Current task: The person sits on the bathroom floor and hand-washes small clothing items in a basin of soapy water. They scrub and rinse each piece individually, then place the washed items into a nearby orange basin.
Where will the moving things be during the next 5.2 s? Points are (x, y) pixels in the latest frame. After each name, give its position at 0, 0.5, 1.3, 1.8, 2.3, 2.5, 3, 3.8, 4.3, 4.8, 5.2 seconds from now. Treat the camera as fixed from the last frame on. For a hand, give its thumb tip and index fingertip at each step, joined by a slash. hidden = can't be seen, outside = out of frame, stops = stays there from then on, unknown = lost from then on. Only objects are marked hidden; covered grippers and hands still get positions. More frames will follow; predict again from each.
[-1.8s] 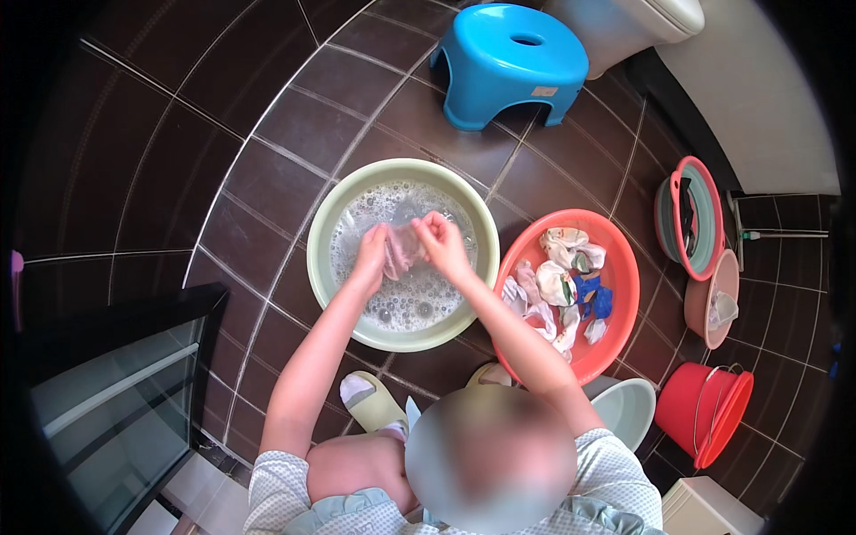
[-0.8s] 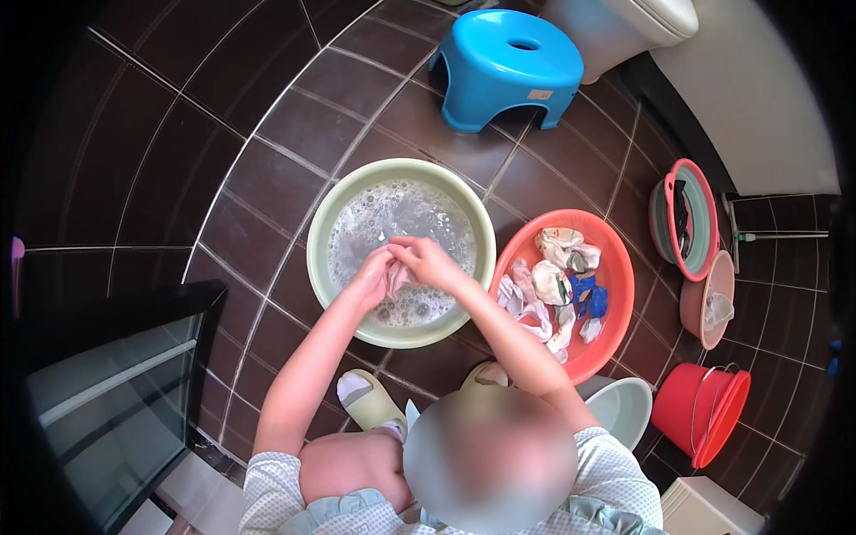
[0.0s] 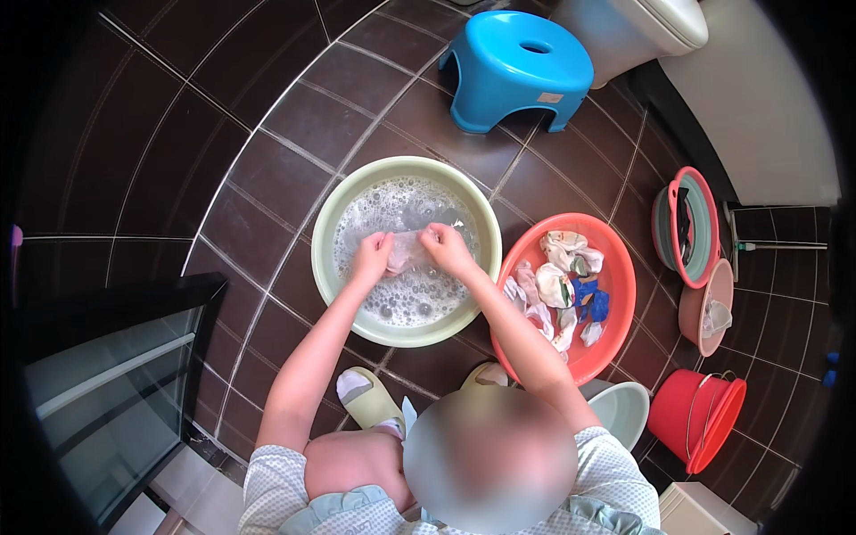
pale pink sock: (405, 250) (398, 279) (414, 242) (413, 244) (403, 253) (408, 247) (430, 236) (431, 266) (401, 261) (414, 256) (402, 268)
left hand: (392, 235)/(393, 247) (396, 236)/(409, 250) (393, 251)/(401, 236) (411, 237)/(414, 229) (380, 238)/(374, 233) (380, 237)/(370, 239) (412, 229)/(425, 249) (428, 243)/(434, 264) (386, 247)/(378, 254) (405, 229)/(419, 245) (400, 246)/(410, 259)
right hand: (419, 238)/(424, 241) (399, 240)/(399, 258) (433, 252)/(433, 241) (415, 233)/(415, 244) (429, 244)/(435, 236) (436, 234)/(435, 228) (413, 226)/(412, 237) (428, 228)/(430, 237) (413, 252)/(424, 246) (405, 230)/(408, 247) (396, 235)/(396, 251)

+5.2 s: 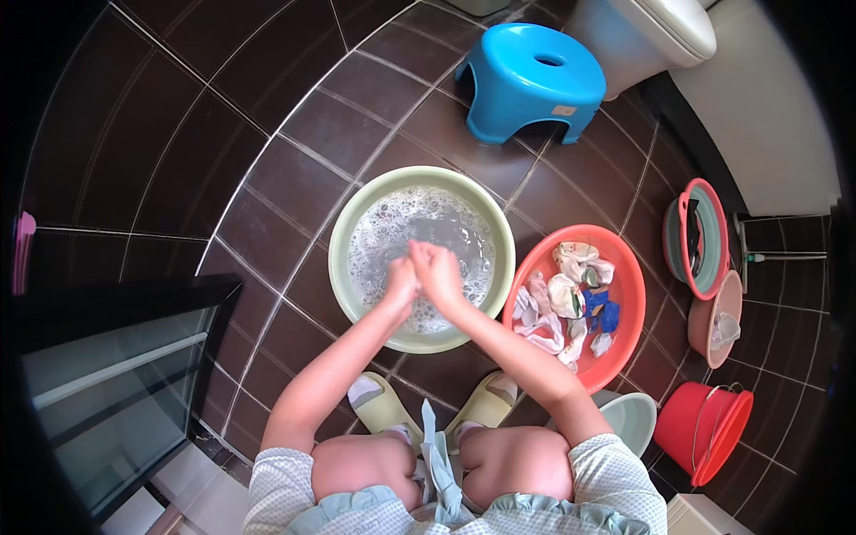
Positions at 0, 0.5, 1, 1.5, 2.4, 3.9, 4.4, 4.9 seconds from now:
pale pink sock: (417, 274) (424, 222) (401, 222) (438, 321) (428, 276) (422, 264) (432, 258) (413, 278)
left hand: (416, 252)/(426, 265) (403, 210)/(387, 217) (375, 235)/(390, 226) (405, 327)/(417, 327) (419, 251)/(432, 265) (402, 252)/(395, 256) (423, 244)/(434, 268) (405, 252)/(410, 262)
right hand: (413, 241)/(412, 257) (447, 208)/(442, 215) (438, 224)/(420, 219) (472, 305)/(456, 308) (418, 255)/(422, 265) (440, 246)/(436, 246) (426, 234)/(427, 257) (413, 270)/(411, 281)

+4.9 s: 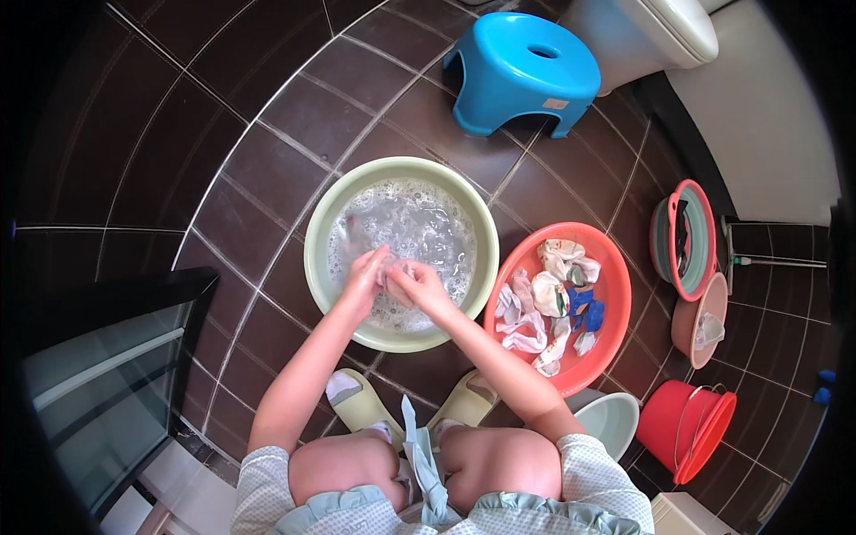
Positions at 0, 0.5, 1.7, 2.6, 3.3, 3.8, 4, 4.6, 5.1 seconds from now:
pale pink sock: (392, 274) (403, 268) (411, 264) (402, 274) (408, 259) (419, 247) (397, 283) (395, 257) (392, 265)
left hand: (384, 246)/(389, 257) (375, 265)/(382, 251) (397, 235)/(413, 257) (380, 289)/(383, 270) (387, 246)/(391, 248) (401, 243)/(416, 255) (395, 247)/(406, 263) (387, 260)/(382, 265) (359, 262)/(359, 247)
right hand: (392, 266)/(391, 277) (423, 261)/(436, 252) (400, 230)/(406, 252) (420, 281)/(422, 268) (425, 239)/(429, 238) (402, 238)/(401, 252) (394, 246)/(394, 265) (407, 247)/(414, 243) (418, 257)/(429, 258)

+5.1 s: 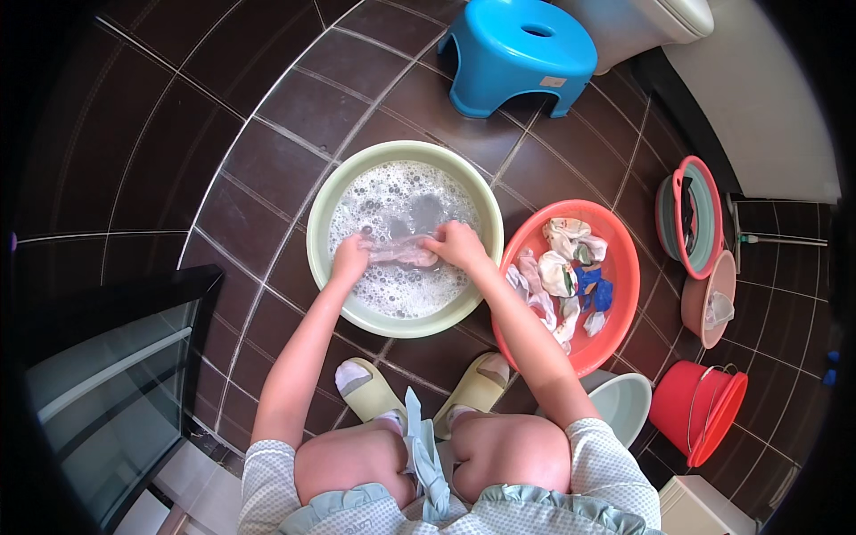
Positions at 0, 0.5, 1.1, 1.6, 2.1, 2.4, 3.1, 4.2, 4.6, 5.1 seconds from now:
pale pink sock: (401, 251) (400, 245) (398, 257) (420, 251) (402, 243) (411, 235) (420, 263) (419, 252) (410, 249) (420, 246)
left hand: (368, 250)/(367, 235) (371, 225)/(374, 234) (392, 215)/(410, 233) (400, 240)/(411, 253) (386, 228)/(394, 230) (385, 223)/(391, 232) (403, 229)/(420, 251) (404, 248)/(400, 246) (386, 238)/(384, 243) (410, 226)/(424, 243)
right hand: (427, 242)/(437, 242) (427, 230)/(441, 238) (399, 223)/(402, 247) (425, 206)/(427, 229) (430, 236)/(441, 237) (428, 216)/(427, 226) (404, 221)/(410, 248) (434, 245)/(439, 238) (429, 232)/(433, 229) (410, 218)/(411, 237)

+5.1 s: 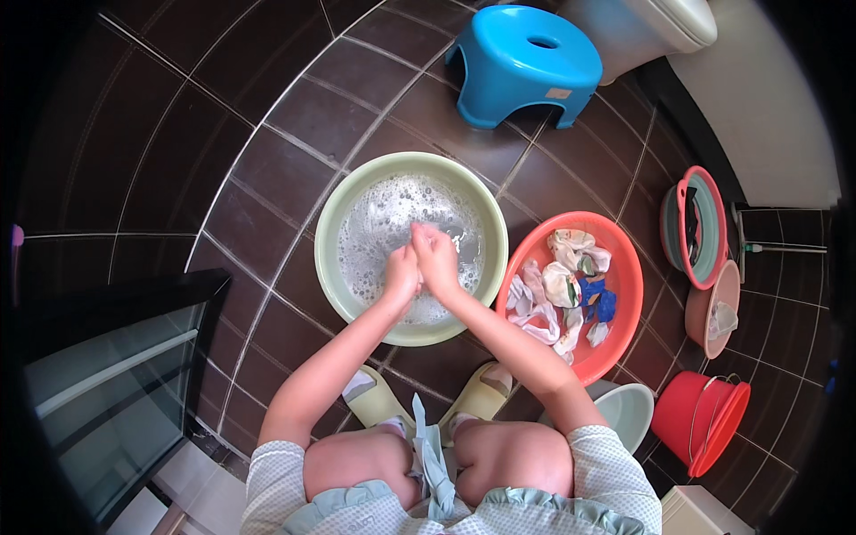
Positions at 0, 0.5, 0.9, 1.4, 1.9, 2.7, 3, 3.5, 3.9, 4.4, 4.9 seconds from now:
pale pink sock: (421, 257) (405, 280) (420, 250) (426, 253) (413, 246) (423, 200) (405, 232) (401, 251) (416, 256) (412, 251) (406, 239)
left hand: (411, 237)/(425, 253) (405, 246)/(418, 263) (391, 242)/(390, 248) (407, 258)/(410, 254) (387, 234)/(391, 240) (384, 187)/(398, 189) (397, 201)/(413, 211) (402, 222)/(418, 233) (409, 240)/(412, 243) (389, 245)/(395, 244) (405, 222)/(416, 239)
right hand: (411, 229)/(412, 248) (405, 239)/(408, 254) (443, 235)/(448, 226) (447, 245)/(447, 239) (429, 232)/(426, 237) (452, 188)/(437, 188) (400, 227)/(403, 227) (400, 231)/(403, 238) (428, 239)/(433, 245) (421, 247)/(426, 245) (407, 221)/(408, 245)

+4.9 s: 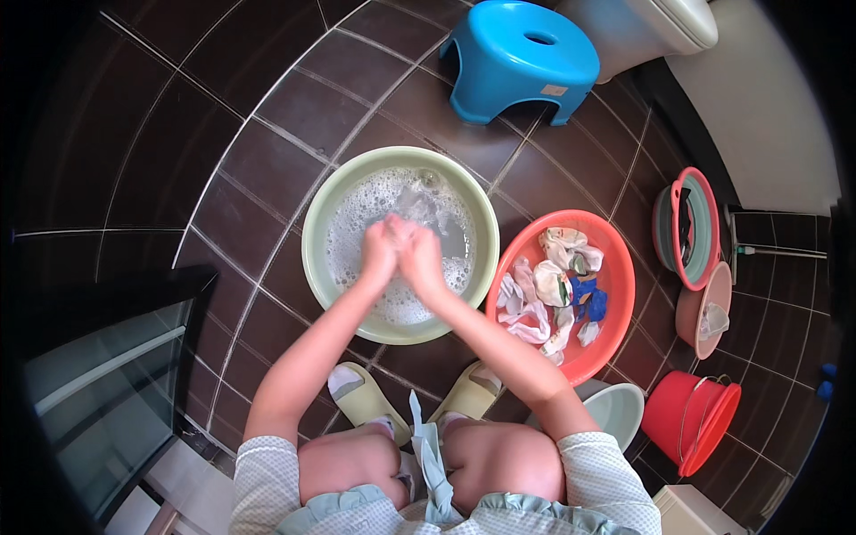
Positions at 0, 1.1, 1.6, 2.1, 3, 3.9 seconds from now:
pale pink sock: (399, 233) (400, 259) (404, 270) (411, 247) (404, 245) (409, 260)
left hand: (398, 216)/(408, 234) (373, 255)/(381, 247) (399, 227)/(413, 236) (393, 252)/(385, 233) (391, 237)/(418, 231) (415, 279)/(418, 266)
right hand: (400, 215)/(400, 240) (422, 250)/(435, 250) (399, 225)/(402, 243) (437, 231)/(444, 223) (423, 243)/(427, 239) (425, 271)/(413, 253)

